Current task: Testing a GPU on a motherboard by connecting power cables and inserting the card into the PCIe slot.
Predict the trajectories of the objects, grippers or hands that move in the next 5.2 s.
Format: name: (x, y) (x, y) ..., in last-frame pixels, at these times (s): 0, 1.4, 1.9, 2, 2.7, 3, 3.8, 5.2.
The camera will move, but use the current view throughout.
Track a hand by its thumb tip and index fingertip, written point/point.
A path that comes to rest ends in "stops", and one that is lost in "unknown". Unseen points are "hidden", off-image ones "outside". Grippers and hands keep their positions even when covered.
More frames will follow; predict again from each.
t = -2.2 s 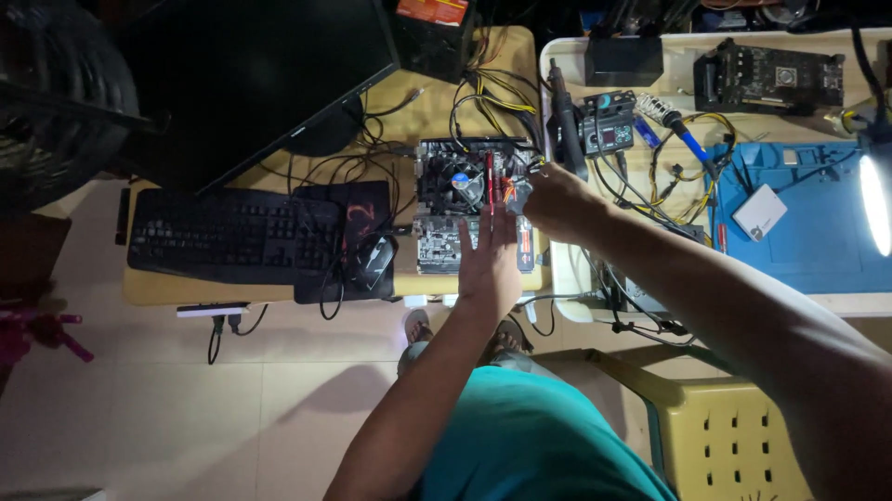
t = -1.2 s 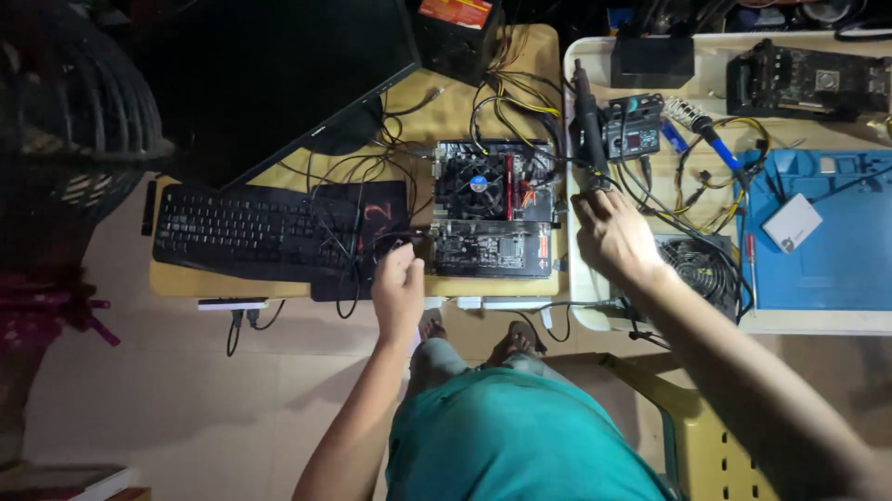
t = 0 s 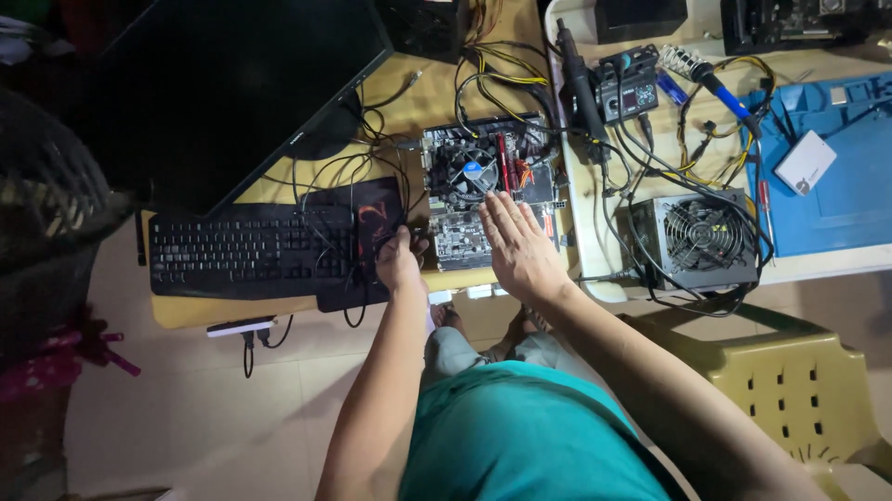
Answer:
bare graphics card: (477, 227) (480, 228) (478, 227) (478, 231) (476, 233) (475, 232) (475, 232) (492, 239)
black display cable plug: (410, 239) (378, 234) (359, 197) stops
left hand: (406, 227)/(410, 237) (382, 232)/(388, 245) (397, 282)/(411, 273) (364, 307)/(370, 305) (273, 338)/(270, 339) (271, 340)/(268, 338) (269, 343)/(267, 348) (380, 278)/(383, 272)
right hand: (499, 253)/(481, 210) (504, 261)/(483, 217) (501, 255)/(482, 212) (500, 255)/(482, 214) (500, 263)/(484, 220) (499, 262)/(483, 218) (500, 264)/(481, 218) (550, 258)/(554, 250)

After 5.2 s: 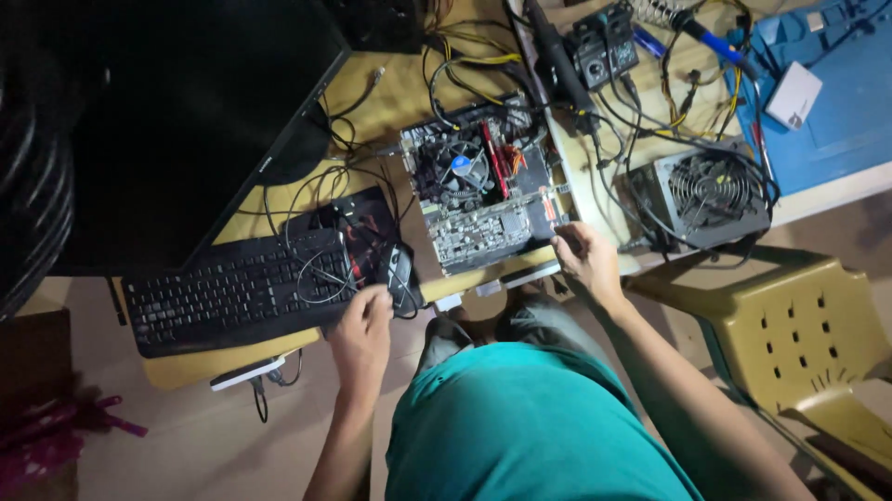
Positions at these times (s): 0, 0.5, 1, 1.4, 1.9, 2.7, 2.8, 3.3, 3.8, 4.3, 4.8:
bare graphics card: (491, 228) (497, 219) (493, 226) (493, 218) (495, 218) (486, 223) (485, 223) (478, 222) (464, 223) stops
left hand: (385, 295)/(386, 287) (440, 227)/(413, 236) (443, 219)/(428, 229) (446, 215)/(431, 224) (451, 209)/(435, 211) (449, 219)/(430, 218) (449, 219)/(430, 217) (453, 215)/(434, 216) (448, 211)/(431, 213) (445, 218)/(426, 218) (430, 243)/(425, 224)
right hand: (555, 237)/(557, 227) (593, 179)/(586, 175) (541, 176)/(539, 180) (535, 179)/(536, 188) (539, 180)/(530, 190) (518, 186)/(523, 189) (519, 190)/(521, 187) (508, 192)/(514, 199) (496, 200)/(507, 201) (497, 195)/(494, 199) (480, 219)/(501, 206)

